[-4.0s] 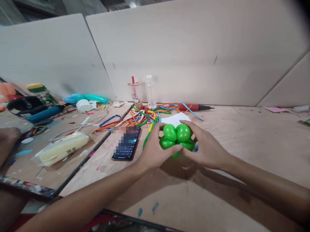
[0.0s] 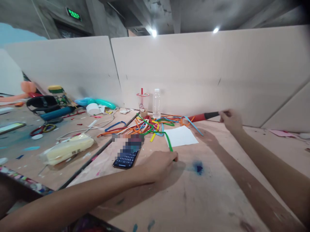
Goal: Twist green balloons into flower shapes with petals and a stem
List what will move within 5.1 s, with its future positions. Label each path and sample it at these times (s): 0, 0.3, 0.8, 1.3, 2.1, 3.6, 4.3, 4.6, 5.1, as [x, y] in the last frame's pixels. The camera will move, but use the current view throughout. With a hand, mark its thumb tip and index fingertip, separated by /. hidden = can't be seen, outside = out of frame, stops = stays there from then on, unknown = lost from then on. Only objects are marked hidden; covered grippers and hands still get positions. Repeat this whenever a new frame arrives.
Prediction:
long green balloon: [168, 140] [171, 143] [171, 141] [198, 110] [197, 118] [209, 140] [210, 141] [209, 143] [207, 144]
red and black hand pump: [203, 117] [232, 122] [201, 153] [203, 155] stops
left hand: [172, 162]/[176, 163] [175, 162]/[182, 162] [172, 160]/[180, 158] [194, 110]/[195, 111] [199, 105]/[203, 106] [227, 114]/[216, 123] [223, 119]/[207, 129] [222, 121]/[209, 130] [217, 127]/[211, 130]
right hand: [217, 109]/[218, 108] [223, 97]/[230, 97] [203, 129]/[214, 136] [230, 108]/[228, 112] [211, 107]/[214, 118] [214, 103]/[220, 115] [213, 109]/[220, 120] [213, 111]/[217, 121] [213, 115]/[218, 126]

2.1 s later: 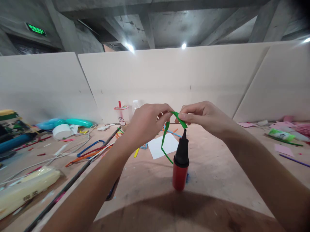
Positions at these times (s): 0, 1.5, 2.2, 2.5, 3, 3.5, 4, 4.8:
long green balloon: [166, 129] [176, 151] [176, 152] [176, 154] [175, 156] [175, 156] [175, 157] [173, 163]
left hand: [170, 114]/[175, 114] [191, 121]/[186, 129] [189, 125]/[180, 137] [189, 127]/[181, 137] [187, 134]/[184, 136] [188, 130]/[184, 135] [189, 134]/[182, 137] [182, 138]/[181, 140]
right hand: [178, 116]/[183, 125] [178, 112]/[187, 122] [178, 118]/[188, 127] [179, 119]/[186, 128] [179, 123]/[187, 132] [180, 124]/[187, 132] [181, 126]/[190, 132] [195, 129]/[198, 135]

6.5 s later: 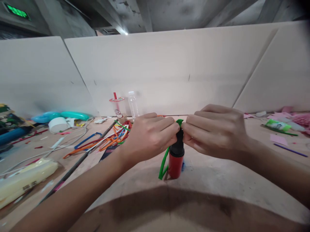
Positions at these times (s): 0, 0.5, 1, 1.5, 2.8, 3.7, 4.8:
long green balloon: [165, 157] [164, 159] [163, 154] [162, 157] [168, 156] [166, 158] [182, 125]
left hand: [177, 129]/[168, 138] [175, 132]/[169, 140] [182, 127]/[183, 131] [179, 130]/[178, 138] [176, 128]/[179, 130] [175, 127]/[174, 130] [187, 141]/[180, 141]
right hand: [186, 126]/[196, 138] [188, 130]/[200, 144] [187, 131]/[195, 141] [185, 127]/[184, 131] [189, 129]/[186, 131] [189, 127]/[194, 137] [190, 129]/[187, 131]

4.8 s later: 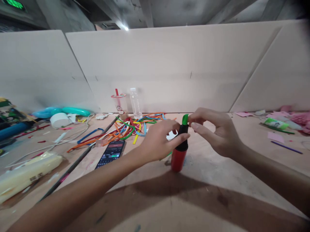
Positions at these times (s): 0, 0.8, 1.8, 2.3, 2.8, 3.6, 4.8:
long green balloon: [185, 120] [189, 120] [183, 134] [189, 123] [185, 128] [190, 116] [183, 77]
red and black hand pump: [180, 148] [184, 151] [190, 169] [186, 157] [178, 148] [184, 158] [187, 159]
left hand: [190, 135]/[182, 136] [195, 142]/[186, 145] [159, 114]/[158, 125] [198, 172]/[190, 166] unknown
right hand: [193, 124]/[190, 126] [188, 124]/[184, 126] [190, 140]/[175, 144] [190, 131]/[190, 146] [189, 134]/[196, 150] [185, 125]/[193, 141] [190, 124]/[204, 144]

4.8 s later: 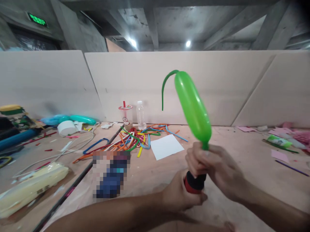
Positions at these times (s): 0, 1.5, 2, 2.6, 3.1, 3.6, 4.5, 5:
long green balloon: [191, 106] [208, 76] [213, 88] [209, 83] [223, 81] [217, 65] [200, 86] [220, 105]
red and black hand pump: [195, 182] [197, 186] [195, 187] [196, 186] [198, 184] [201, 181] [197, 184] [196, 185]
left hand: [210, 204]/[200, 193] [218, 224]/[203, 200] [219, 226]/[202, 198] [219, 223]/[199, 199] [222, 226]/[205, 199] [220, 216]/[206, 198] [221, 220]/[205, 197] [218, 218]/[203, 196]
right hand: [199, 152]/[212, 172] [207, 156]/[222, 176] [203, 160]/[213, 182] [198, 161]/[210, 181] [205, 155]/[216, 177] [209, 139]/[226, 159] [206, 155]/[220, 175] [198, 159]/[213, 179]

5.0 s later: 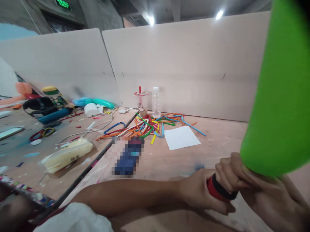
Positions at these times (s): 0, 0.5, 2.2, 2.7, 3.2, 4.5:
long green balloon: [283, 90] hidden hidden [207, 72] [136, 122] [135, 148]
red and black hand pump: [220, 188] [220, 182] [230, 160] [267, 136] stops
left hand: [240, 224]/[221, 196] [235, 213]/[220, 193] [227, 180]/[220, 165] [229, 183]/[228, 178] [186, 162]/[196, 151] [178, 170]/[178, 162]

